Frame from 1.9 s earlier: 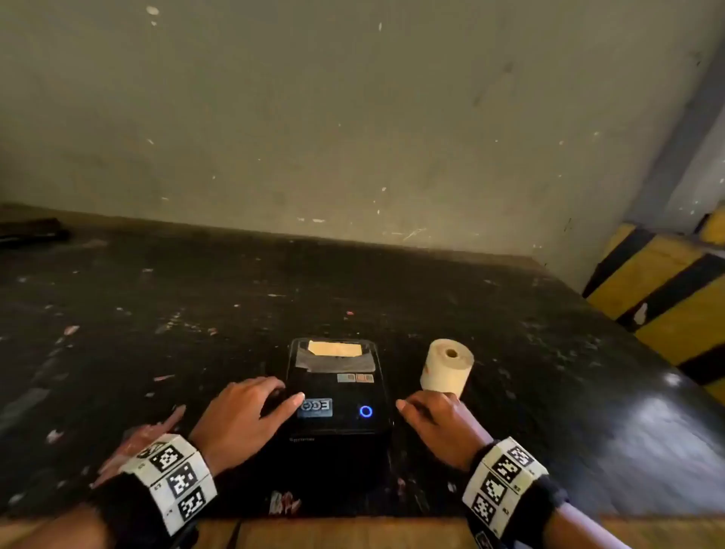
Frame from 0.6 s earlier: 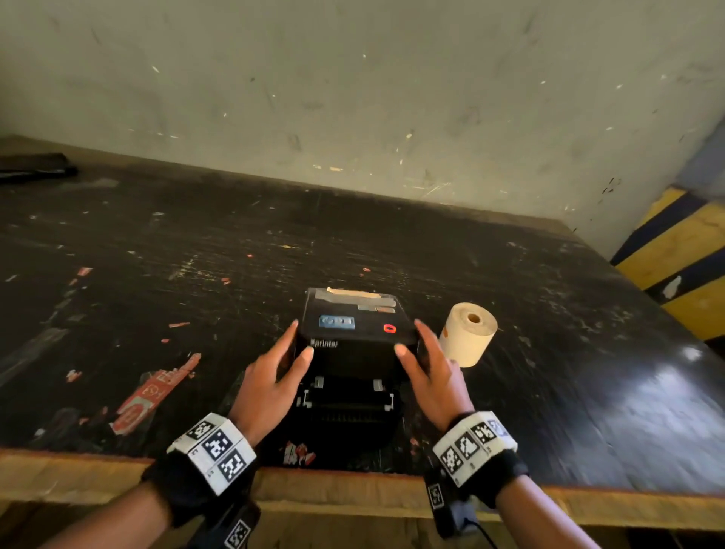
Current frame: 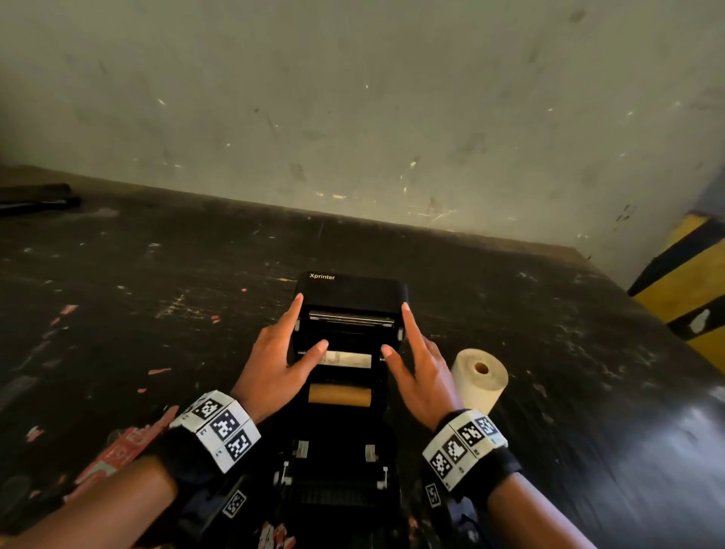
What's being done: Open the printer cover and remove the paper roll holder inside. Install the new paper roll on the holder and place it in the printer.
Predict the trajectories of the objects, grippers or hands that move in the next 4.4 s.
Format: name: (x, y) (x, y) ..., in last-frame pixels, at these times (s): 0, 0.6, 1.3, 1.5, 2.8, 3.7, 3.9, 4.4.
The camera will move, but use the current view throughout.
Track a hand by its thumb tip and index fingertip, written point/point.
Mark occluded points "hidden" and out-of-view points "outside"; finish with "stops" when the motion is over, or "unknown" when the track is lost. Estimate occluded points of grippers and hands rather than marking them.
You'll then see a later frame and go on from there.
brown cardboard core: (340, 395) (340, 395) (355, 361) (389, 360) (529, 462) (498, 426) (499, 438) (509, 459)
black roll holder spindle: hidden hidden (391, 367) (427, 369) (554, 466) (545, 435) (532, 467) (523, 488)
black holder end disc: hidden hidden (318, 352) (354, 347) (442, 438) hidden hidden hidden
left hand: (326, 340)/(301, 289) (318, 372)/(313, 321) (325, 369)/(338, 323) (366, 355)/(372, 314) (448, 446)/(436, 421) (494, 430)/(494, 413) (495, 444)/(492, 424) (490, 416)/(481, 391)
right hand: (383, 348)/(406, 300) (383, 362)/(406, 308) (388, 397)/(404, 334) (422, 402)/(441, 341) (567, 483)/(552, 451) (596, 450)/(580, 432) (575, 477)/(557, 455) (555, 436)/(544, 421)

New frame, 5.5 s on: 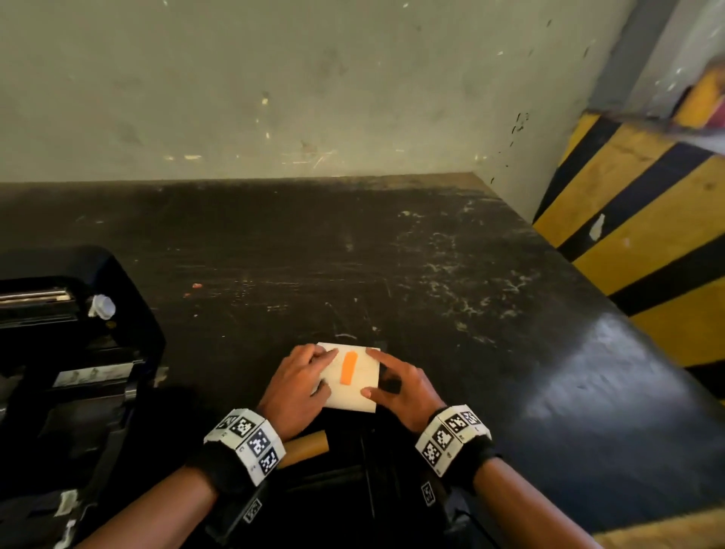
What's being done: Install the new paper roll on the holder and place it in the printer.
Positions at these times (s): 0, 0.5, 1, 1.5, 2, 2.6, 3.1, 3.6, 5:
black roll holder spindle: (334, 473) (334, 473) (334, 473) (334, 473) (341, 472) (417, 399) (408, 386) (389, 371) (313, 378)
orange tape strip: (349, 368) (347, 374) hidden hidden hidden (417, 440) stops
left hand: (329, 375)/(338, 343) (330, 402)/(327, 383) (327, 392)/(327, 366) (331, 390)/(331, 352) (321, 390)/(330, 350) (318, 395)/(329, 355) (317, 392)/(326, 356) (322, 398)/(327, 360) (233, 487)/(231, 452)
right hand: (364, 390)/(366, 348) (349, 398)/(343, 383) (408, 414)/(406, 417) (374, 448)/(380, 433) (378, 469)/(392, 466) (444, 415)/(461, 425) (440, 392)/(448, 390) (399, 383)/(396, 373) (357, 373)/(366, 348)

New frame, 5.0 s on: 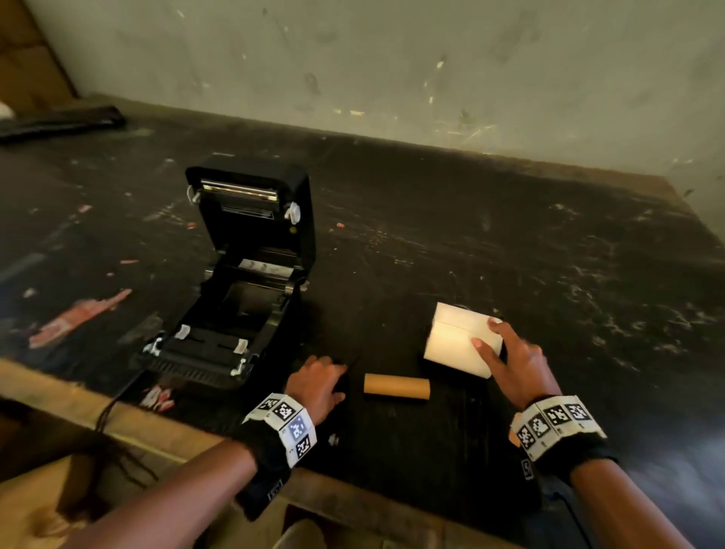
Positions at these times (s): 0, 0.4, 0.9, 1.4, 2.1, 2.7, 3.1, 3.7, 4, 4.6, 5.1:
white paper roll: (462, 340) (462, 342) (463, 340) (464, 336) (464, 337) (462, 342) (392, 296) (213, 277) (224, 284) (227, 286) (229, 292)
black holder end disc: (346, 374) (346, 370) (393, 314) (426, 327) (431, 325) (424, 336) (347, 296) hidden hidden hidden hidden
left hand: (343, 392)/(346, 366) (339, 382)/(334, 355) (384, 329)/(385, 313) (416, 339)/(428, 311) (451, 321)/(442, 295) (442, 355)/(444, 305) (371, 319)/(371, 256) (195, 290)/(206, 236) (209, 298)/(218, 250) (210, 303)/(221, 258) (204, 306)/(219, 273)
right hand: (477, 341)/(490, 322) (476, 353)/(489, 327) (477, 348)/(487, 322) (478, 336)/(488, 317) (478, 338)/(490, 317) (475, 353)/(490, 325) (407, 314)/(427, 274) (223, 291)/(252, 260) (229, 294)/(258, 265) (230, 298)/(246, 265) (244, 316)/(256, 285)

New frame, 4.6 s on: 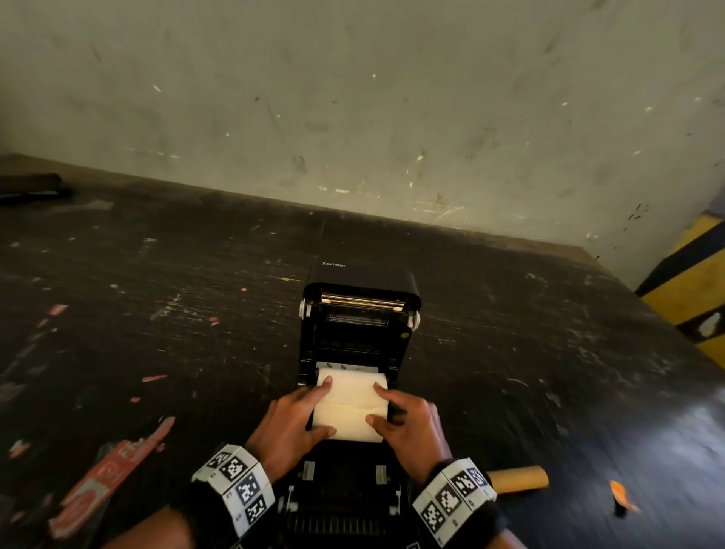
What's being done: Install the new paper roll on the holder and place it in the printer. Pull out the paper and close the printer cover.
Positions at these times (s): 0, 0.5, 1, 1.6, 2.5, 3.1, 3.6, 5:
white paper roll: (351, 404) (350, 410) (350, 411) (349, 417) (350, 417) (349, 417) (349, 418) (348, 439)
left hand: (335, 428)/(330, 371) (330, 432)/(333, 390) (325, 435)/(333, 401) (320, 452)/(316, 445) (314, 450)/(312, 444) (311, 452)/(309, 444) (310, 454)/(312, 449) outside
right hand: (362, 419)/(370, 378) (374, 435)/(373, 397) (378, 445)/(371, 409) (377, 442)/(381, 433) (378, 453)/(384, 444) (377, 454)/(381, 450) (385, 460)/(379, 459) outside

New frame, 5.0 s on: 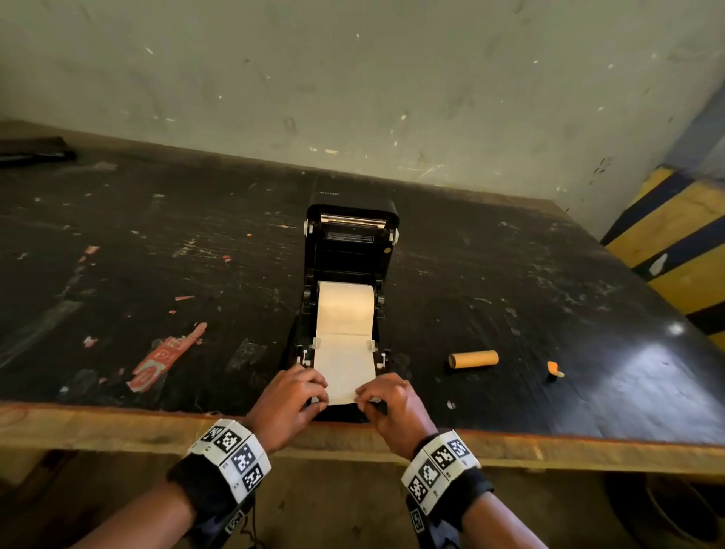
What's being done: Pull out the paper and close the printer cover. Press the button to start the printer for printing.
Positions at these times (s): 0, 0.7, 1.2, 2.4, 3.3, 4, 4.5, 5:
black printer cover: (351, 235) (351, 235) (350, 232) (353, 288) (348, 310) stops
white paper roll: (346, 314) (346, 311) (344, 297) hidden hidden hidden hidden hidden
left hand: (331, 402)/(333, 399) (328, 360)/(330, 348) (320, 206)/(316, 187) (332, 317)/(325, 279) (330, 360)/(318, 306) stops
right hand: (363, 405)/(356, 405) (369, 354)/(364, 348) (383, 208)/(392, 191) (382, 326)/(385, 281) (373, 370)/(387, 311) stops

